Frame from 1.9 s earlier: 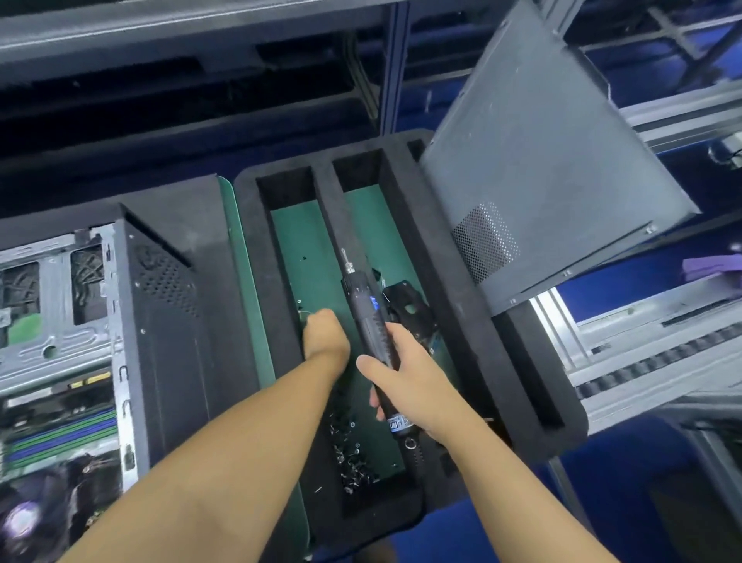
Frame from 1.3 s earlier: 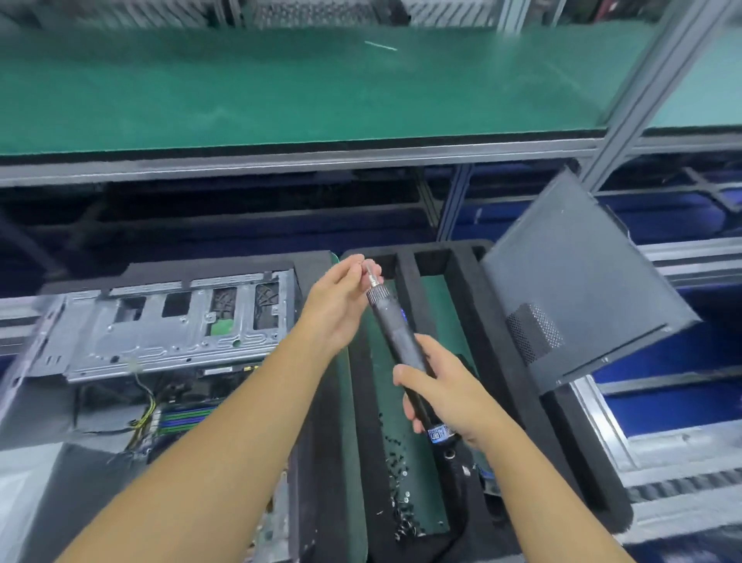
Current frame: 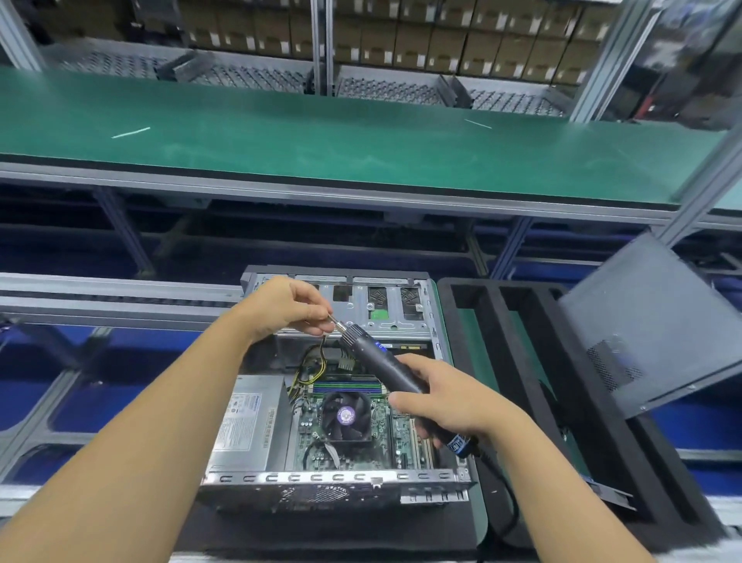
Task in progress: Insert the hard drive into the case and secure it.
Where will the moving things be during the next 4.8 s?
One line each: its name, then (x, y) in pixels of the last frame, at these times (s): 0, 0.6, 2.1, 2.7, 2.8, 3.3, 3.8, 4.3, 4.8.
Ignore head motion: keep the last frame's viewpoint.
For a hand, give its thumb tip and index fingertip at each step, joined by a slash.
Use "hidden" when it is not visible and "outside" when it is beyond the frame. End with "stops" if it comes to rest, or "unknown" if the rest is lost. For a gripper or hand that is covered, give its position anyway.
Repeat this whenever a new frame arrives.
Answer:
black corded electric screwdriver: (400, 380) (400, 358) (453, 246) (429, 224) (423, 219) (410, 217) (405, 221) (398, 224) (398, 221)
small metal screw: (329, 317) (339, 318) hidden hidden hidden (378, 292) (374, 296) stops
left hand: (324, 316)/(329, 316) (337, 319)/(343, 317) (400, 290)/(406, 250) (361, 295)/(368, 291) (360, 296)/(368, 294) (384, 343)/(373, 361) (385, 325)/(391, 326) (386, 327)/(388, 332) (385, 332)/(385, 334)
right hand: (389, 398)/(387, 378) (396, 384)/(392, 344) (433, 243)/(441, 224) (406, 217)/(413, 208) (400, 211)/(407, 200) (389, 209)/(393, 203) (383, 214)/(389, 207) stops

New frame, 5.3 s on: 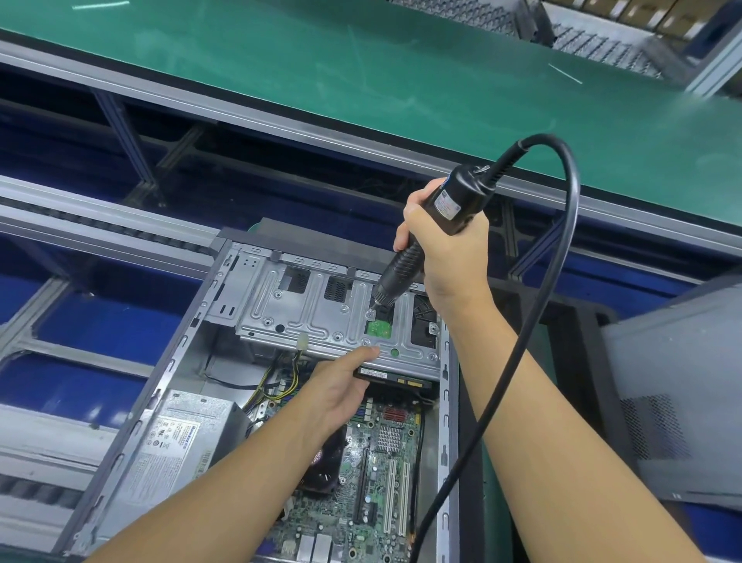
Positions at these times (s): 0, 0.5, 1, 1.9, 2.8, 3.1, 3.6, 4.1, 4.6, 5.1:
black corded electric screwdriver: (431, 229) (431, 232) (428, 230) (400, 233) (491, 222) (628, 310) outside (707, 487) (711, 485) outside
left hand: (385, 356)/(388, 352) (385, 354)/(385, 351) (384, 353)/(383, 349) (384, 353)/(386, 349) (394, 381)/(383, 398) (458, 387)/(454, 411) (517, 463)/(516, 473) (477, 474)/(481, 461) (481, 479)/(484, 476) (573, 413)/(575, 409)
right hand: (404, 207)/(414, 203) (404, 215)/(414, 211) (400, 217)/(408, 211) (373, 224)/(378, 223) (452, 199)/(471, 183) (582, 288)/(613, 272) (694, 464)/(733, 462) (658, 460)/(694, 459) (666, 459)/(703, 458) outside

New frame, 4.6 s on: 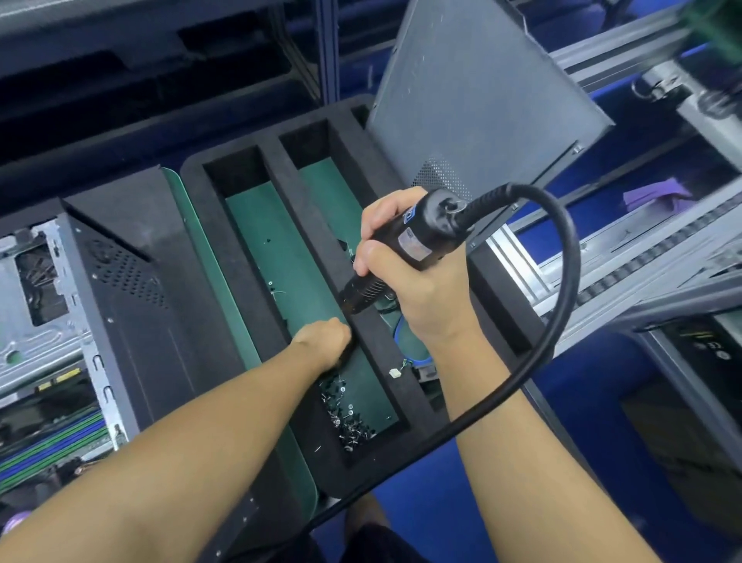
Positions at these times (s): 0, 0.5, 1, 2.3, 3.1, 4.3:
black corded electric screwdriver: (402, 248) (396, 149) hidden (417, 266) (373, 210) hidden
small metal screw: hidden hidden (154, 271) hidden (321, 287) outside
left hand: (327, 353)/(331, 347) (299, 257)/(306, 248) (145, 287)/(159, 265) (327, 362)/(338, 361) (322, 289)/(321, 296) outside
right hand: (362, 250)/(374, 227) (331, 152)/(343, 110) unknown

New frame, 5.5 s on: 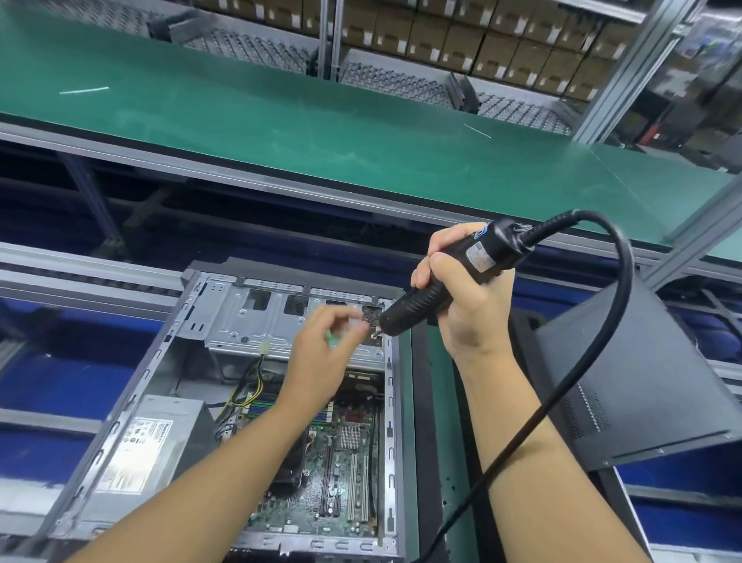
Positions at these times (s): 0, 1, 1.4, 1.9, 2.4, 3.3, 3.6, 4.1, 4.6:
black corded electric screwdriver: (456, 276) (434, 278) (427, 283) (426, 281) (418, 278) (412, 279) (409, 280) (412, 279) (467, 285)
black hard drive: (362, 376) (344, 378) (344, 377) (345, 379) (344, 378) (346, 377) (346, 377) (346, 378) (325, 372)
small metal screw: (373, 333) (382, 340) (380, 346) (382, 344) (378, 345) (377, 348) (377, 348) (376, 348) (380, 353)
left hand: (364, 326)/(364, 325) (367, 361)/(362, 381) (368, 360)/(357, 382) (369, 361)/(360, 381) (369, 362)/(360, 378) (368, 360)/(361, 378) (368, 361)/(359, 377) (369, 361)/(361, 380) (386, 352)/(370, 384)
right hand: (428, 262)/(438, 247) (408, 272)/(415, 259) (404, 275)/(409, 263) (402, 276)/(406, 264) (394, 280)/(396, 269) (388, 278)/(389, 270) (385, 280)/(387, 275) (388, 285)/(389, 271) (435, 280)/(444, 264)

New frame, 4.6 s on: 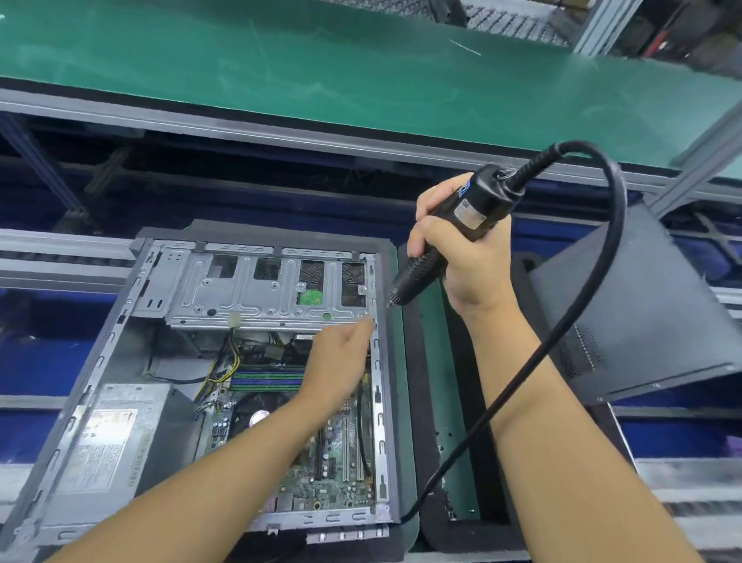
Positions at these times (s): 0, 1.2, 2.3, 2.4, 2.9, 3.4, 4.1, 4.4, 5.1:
black corded electric screwdriver: (454, 232) (639, 406) (610, 251) (577, 237) (501, 226) (506, 228) (485, 222) (469, 228) (417, 199)
small metal screw: hidden hidden (411, 301) (394, 296) (361, 293) (363, 298) (360, 299) (364, 302) (347, 281)
left hand: (368, 314)/(352, 351) (439, 467)/(442, 459) (419, 300)/(424, 290) (395, 303)/(402, 292) (346, 304)/(351, 293) (353, 312)/(351, 298) (348, 311)/(350, 298) (353, 316)/(356, 296) (330, 363)/(327, 373)
right hand: (417, 229)/(424, 208) (596, 386)/(630, 381) (557, 230)/(589, 214) (530, 214)/(549, 196) (469, 197)/(483, 177) (475, 198)/(492, 177) (455, 194)/(471, 174) (435, 204)/(450, 184) (393, 187)/(399, 171)

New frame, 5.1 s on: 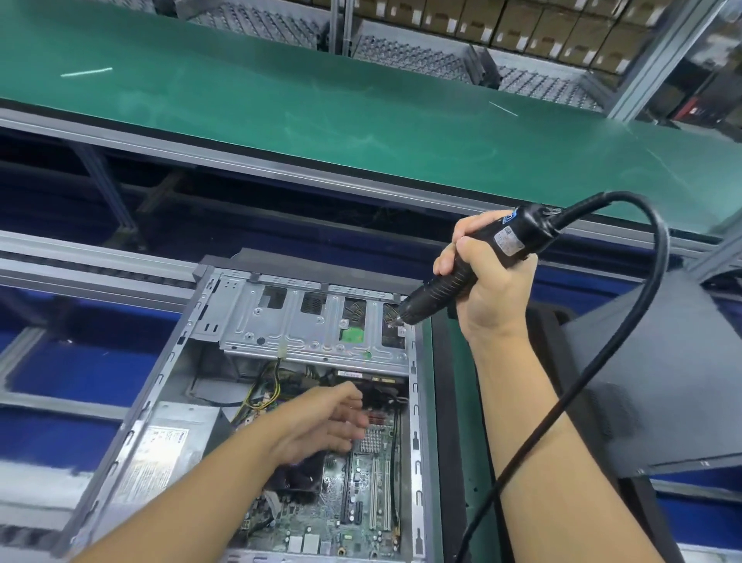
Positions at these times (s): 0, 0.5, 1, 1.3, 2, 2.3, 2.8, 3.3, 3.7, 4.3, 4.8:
black corded electric screwdriver: (479, 260) (394, 267) (389, 269) (390, 268) (360, 271) (362, 271) (394, 262) (602, 359) (679, 467) (698, 485) (689, 421)
small metal screw: (392, 324) (342, 343) (341, 347) (341, 347) (339, 348) (340, 349) (340, 351) (340, 351) hidden hidden hidden
left hand: (369, 404)/(363, 412) (343, 363)/(320, 369) (340, 365)/(336, 370) (339, 363)/(334, 368) (340, 363)/(333, 365) (340, 364)/(334, 366) (363, 378)/(347, 400) (500, 421)/(481, 443) (489, 518)/(491, 520) (482, 549)/(481, 554) (516, 494)/(518, 492)
right hand: (455, 246)/(465, 235) (369, 258)/(372, 251) (365, 264)/(368, 253) (369, 262)/(371, 250) (333, 277)/(334, 272) (336, 277)/(333, 266) (364, 263)/(365, 249) (557, 340)/(578, 329) (633, 442)/(660, 435) (654, 457)/(682, 453) (644, 402)/(669, 395)

